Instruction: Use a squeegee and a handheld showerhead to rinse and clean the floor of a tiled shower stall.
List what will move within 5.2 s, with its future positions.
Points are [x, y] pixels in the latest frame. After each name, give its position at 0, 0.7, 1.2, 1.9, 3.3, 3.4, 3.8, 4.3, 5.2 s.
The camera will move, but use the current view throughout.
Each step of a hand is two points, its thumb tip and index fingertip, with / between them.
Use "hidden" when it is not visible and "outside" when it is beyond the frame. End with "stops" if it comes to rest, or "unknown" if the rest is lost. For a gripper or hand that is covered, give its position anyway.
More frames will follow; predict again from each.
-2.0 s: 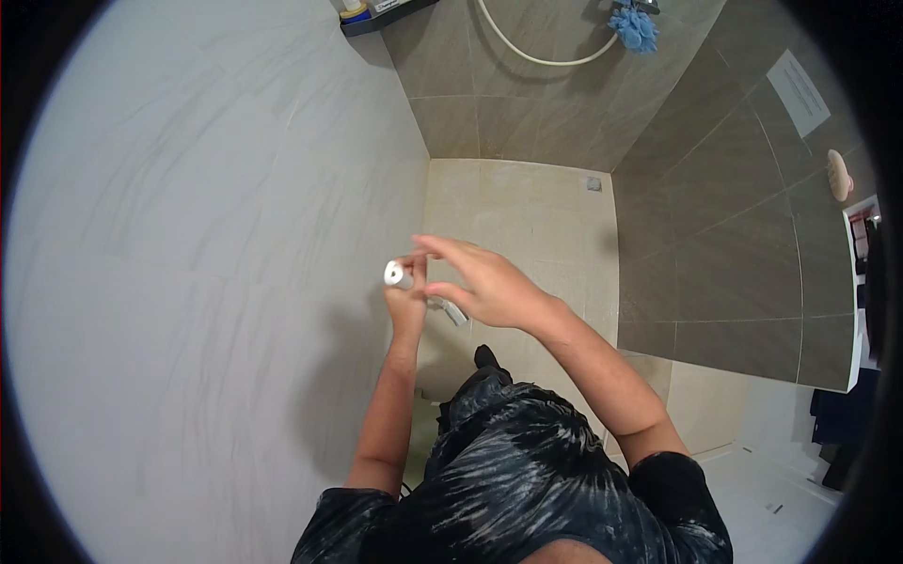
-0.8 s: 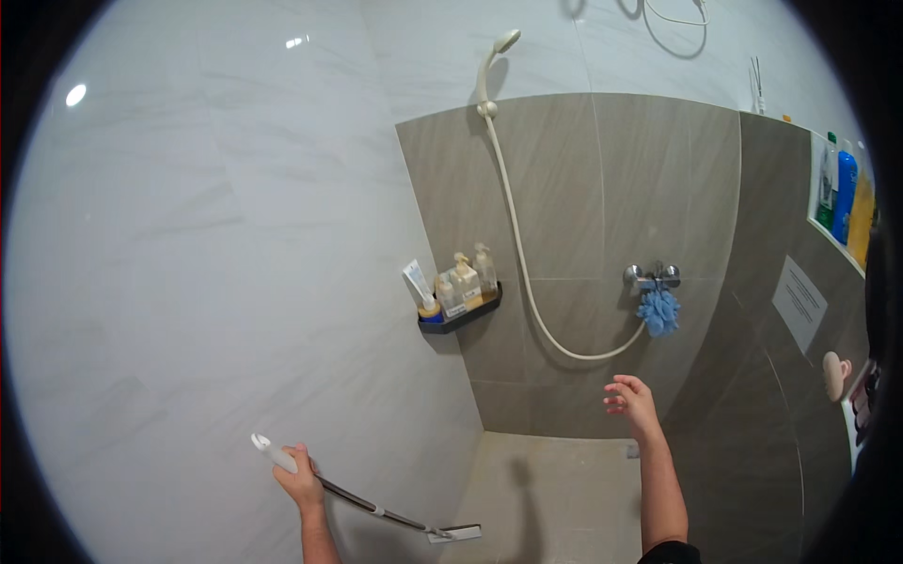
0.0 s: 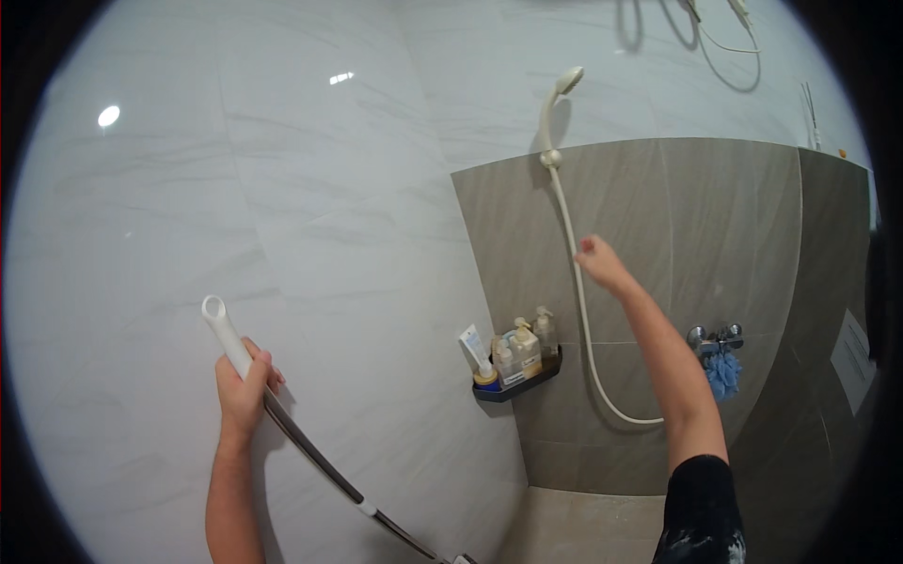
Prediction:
long-handled floor squeegee: [346, 488] [306, 429] [312, 437] [352, 505] [352, 506] [352, 506] [419, 543] outside outside
white handheld showerhead: [560, 90] [558, 89] [557, 87] [671, 265] [750, 298] [753, 295] [724, 383] outside outside
left hand: [264, 351]/[262, 369] [283, 363]/[277, 376] [289, 375]/[282, 387] [228, 360]/[236, 365] unknown
right hand: [576, 256]/[582, 243] [539, 145]/[543, 131] [543, 129]/[544, 125] [681, 298]/[683, 295] [749, 320]/[746, 330] [753, 323]/[746, 327] [710, 423]/[710, 400] outside/[569, 559] outside

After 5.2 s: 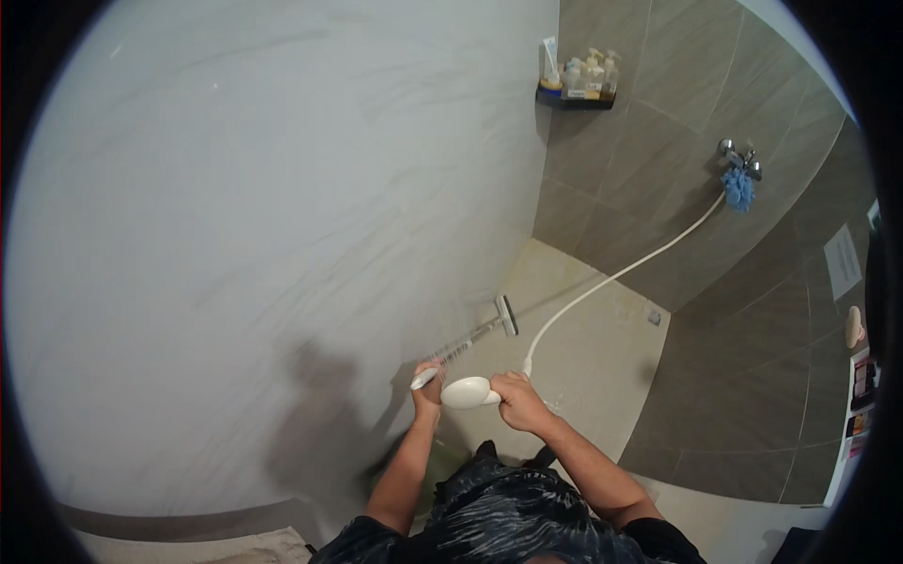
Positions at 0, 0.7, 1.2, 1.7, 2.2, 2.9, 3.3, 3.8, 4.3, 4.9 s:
long-handled floor squeegee: [467, 343] [462, 353] [461, 358] [471, 365] [469, 363] [469, 365] [466, 362] [462, 360] stops
white handheld showerhead: [476, 392] [459, 416] [455, 403] [452, 398] [467, 409] [464, 413] [472, 409] [474, 416] [479, 415] [492, 418]
left hand: [440, 366]/[437, 365] [412, 427]/[420, 393] [421, 408]/[424, 401] [444, 422]/[444, 426] [439, 419]/[440, 421] [437, 419]/[441, 421] [436, 413]/[436, 418] [430, 412]/[431, 416] [429, 407]/[429, 411] [428, 404]/[429, 408]
right hand: [507, 398]/[490, 392] [490, 418]/[480, 416] [487, 408]/[475, 405] [487, 404]/[474, 399] [495, 415]/[484, 412] [491, 419]/[483, 416] [496, 418]/[490, 415] [498, 425]/[490, 421] [501, 425]/[495, 421] [507, 428]/[507, 425]

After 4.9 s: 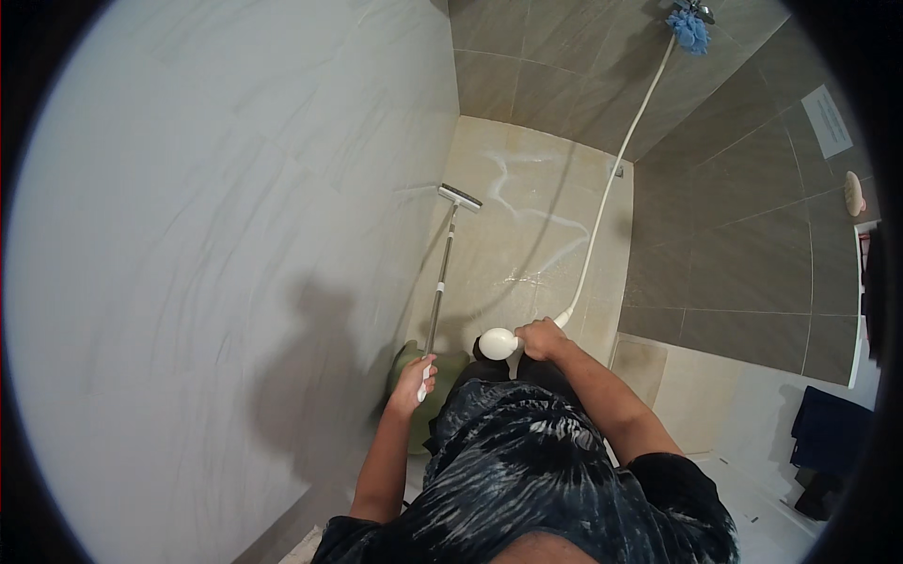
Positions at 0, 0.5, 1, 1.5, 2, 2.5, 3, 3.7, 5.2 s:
white handheld showerhead: [504, 341] [500, 340] [508, 348] [495, 343] [526, 350] [523, 350] [539, 357] [532, 359] [581, 361]
right hand: [525, 347]/[522, 342] [522, 347]/[519, 340] [532, 352]/[528, 347] [519, 350]/[515, 342] [551, 356]/[548, 349] [546, 356]/[544, 350] [562, 360]/[561, 357] [553, 361]/[554, 357] [597, 356]/[599, 353]

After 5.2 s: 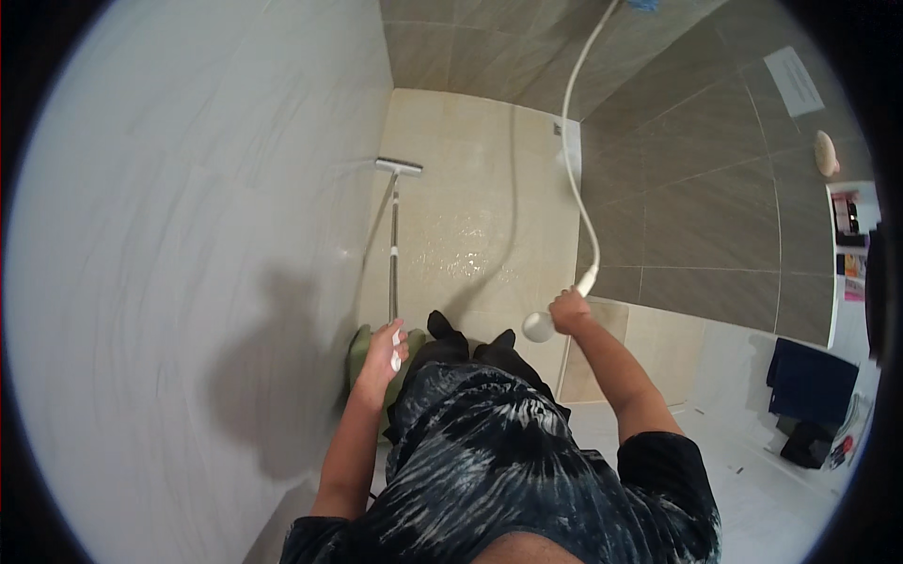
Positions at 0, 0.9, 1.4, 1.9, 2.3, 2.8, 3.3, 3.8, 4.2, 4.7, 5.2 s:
white handheld showerhead: [543, 324] [623, 312] [656, 286] [647, 249] [715, 281] [748, 330] [676, 302] [736, 286] [750, 283] [749, 262] [740, 248]
left hand: [397, 320]/[402, 323] [399, 319]/[403, 322] [400, 318]/[402, 322] [400, 314]/[400, 317] [392, 311]/[395, 315] [388, 310]/[391, 315] [397, 318]/[402, 325] [406, 327]/[407, 337] [416, 326]/[416, 332] stops
right hand: [559, 317]/[561, 314] [637, 307]/[640, 306] [673, 290]/[673, 287] [614, 266]/[624, 260] [684, 266]/[687, 268] [725, 312]/[727, 315] [652, 292]/[656, 296] [716, 272]/[716, 276] [730, 269]/[731, 273] [724, 257]/[729, 258] [713, 255]/[720, 254]

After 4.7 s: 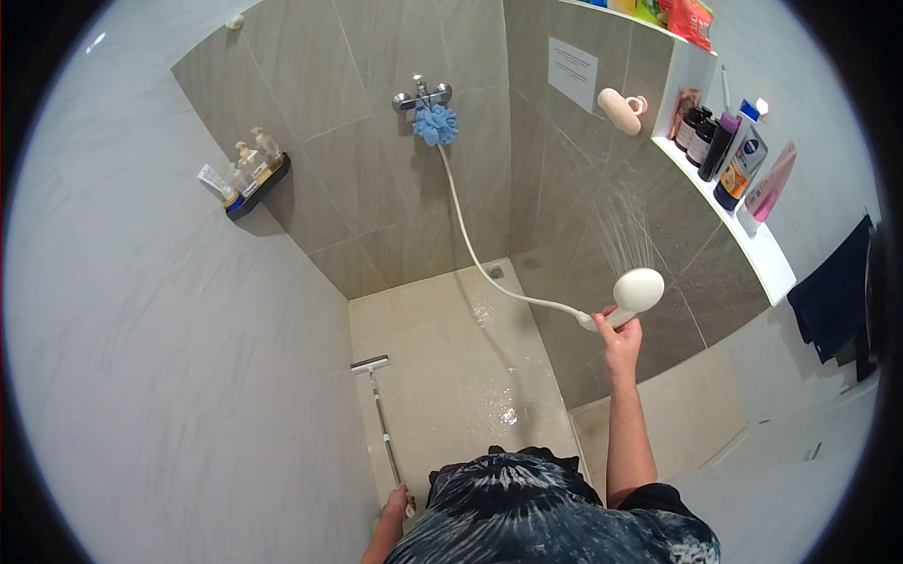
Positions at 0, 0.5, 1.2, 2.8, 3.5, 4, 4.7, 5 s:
long-handled floor squeegee: [387, 437] [388, 437] [387, 436] [388, 436] [388, 441] [393, 458] [381, 426] [383, 426]
white handheld showerhead: [635, 295] [613, 292] [588, 301] [443, 358] [383, 408] [342, 452] [358, 461] [361, 463]
right hand: [599, 316]/[609, 310] [584, 323]/[594, 316] [568, 334]/[574, 323] [463, 375]/[451, 358] [411, 407]/[402, 404] [376, 436]/[364, 437] [390, 448]/[379, 451] [394, 449]/[382, 452]

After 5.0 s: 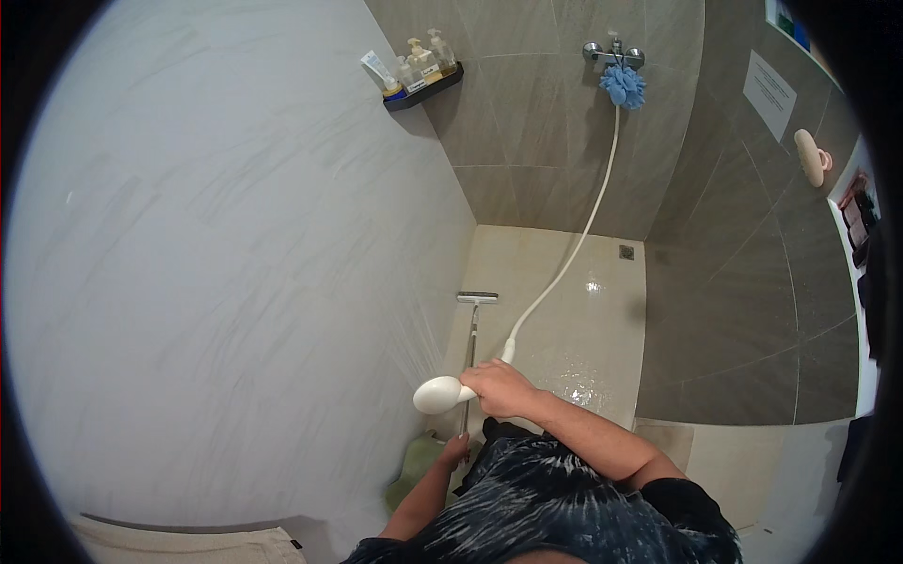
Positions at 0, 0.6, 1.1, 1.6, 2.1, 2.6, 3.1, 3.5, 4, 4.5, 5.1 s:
white handheld showerhead: [444, 393] [441, 421] [450, 434] [462, 426] [481, 408] [514, 390] [510, 422] [535, 409] [531, 397] [497, 373] [510, 360]
right hand: [483, 392]/[470, 390] [477, 416]/[464, 414] [485, 429]/[473, 425] [491, 424]/[485, 422] [508, 410]/[502, 408] [538, 397]/[533, 393] [533, 421]/[530, 419] [554, 410]/[556, 409] [555, 400]/[552, 398] [527, 378]/[518, 373] [522, 376]/[530, 365]

